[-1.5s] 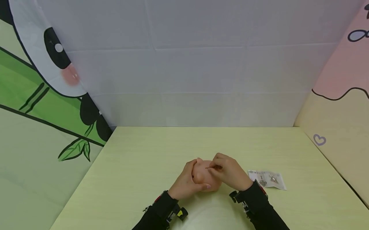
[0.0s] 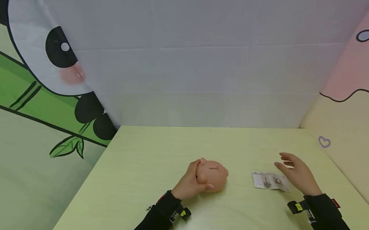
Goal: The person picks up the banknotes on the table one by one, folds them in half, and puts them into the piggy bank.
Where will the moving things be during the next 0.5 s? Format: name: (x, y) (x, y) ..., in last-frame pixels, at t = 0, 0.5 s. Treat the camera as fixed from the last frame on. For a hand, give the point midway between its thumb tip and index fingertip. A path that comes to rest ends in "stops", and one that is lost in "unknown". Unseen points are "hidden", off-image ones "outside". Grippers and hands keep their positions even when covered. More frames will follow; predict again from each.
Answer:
left hand: (202, 170) (208, 161)
right hand: (271, 157) (284, 153)

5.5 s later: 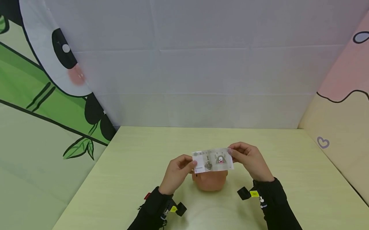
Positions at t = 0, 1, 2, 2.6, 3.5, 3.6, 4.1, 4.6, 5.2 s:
pale green paper banknote: (213, 160) (205, 160) (207, 162) (207, 163) (204, 163) (204, 162) (203, 160) (203, 160) (205, 164)
left hand: (191, 162) (184, 160) (187, 163) (193, 165) (200, 168) (201, 169) (203, 168) (203, 169) (192, 161)
right hand: (222, 150) (216, 157) (216, 159) (211, 160) (203, 164) (202, 164) (202, 163) (202, 162) (205, 161)

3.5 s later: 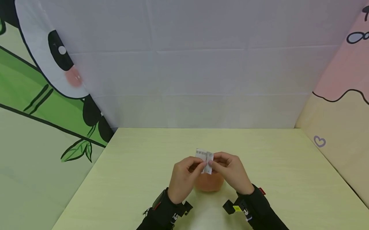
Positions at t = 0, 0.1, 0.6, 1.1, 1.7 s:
left hand: (201, 164) (202, 164) (204, 164) (204, 165) (193, 157)

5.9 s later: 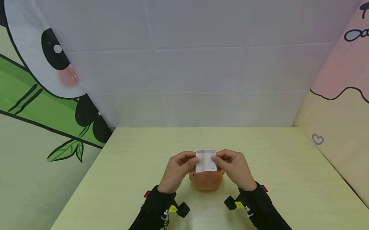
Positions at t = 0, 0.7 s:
pale green paper banknote: (206, 160) (197, 179)
left hand: (193, 157) (185, 175)
right hand: (207, 158) (196, 175)

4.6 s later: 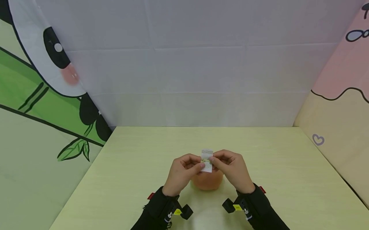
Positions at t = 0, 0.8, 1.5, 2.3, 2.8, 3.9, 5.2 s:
left hand: (198, 163) (201, 161) (202, 164) (202, 164) (201, 163) (202, 166) (205, 168)

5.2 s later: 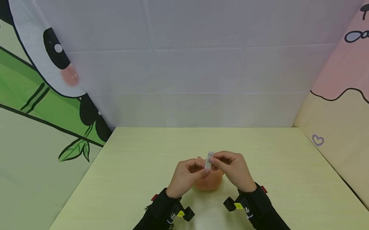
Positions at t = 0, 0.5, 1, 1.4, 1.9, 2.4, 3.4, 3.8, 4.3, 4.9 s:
pale green paper banknote: (209, 161) (211, 159) (214, 156) (213, 156) (211, 160) (211, 160) (208, 161) stops
left hand: (204, 169) (203, 164) (197, 161) (198, 164) (199, 167) stops
right hand: (205, 160) (208, 157) (211, 154) (210, 155) (207, 158) (206, 159) (203, 161) (203, 163) stops

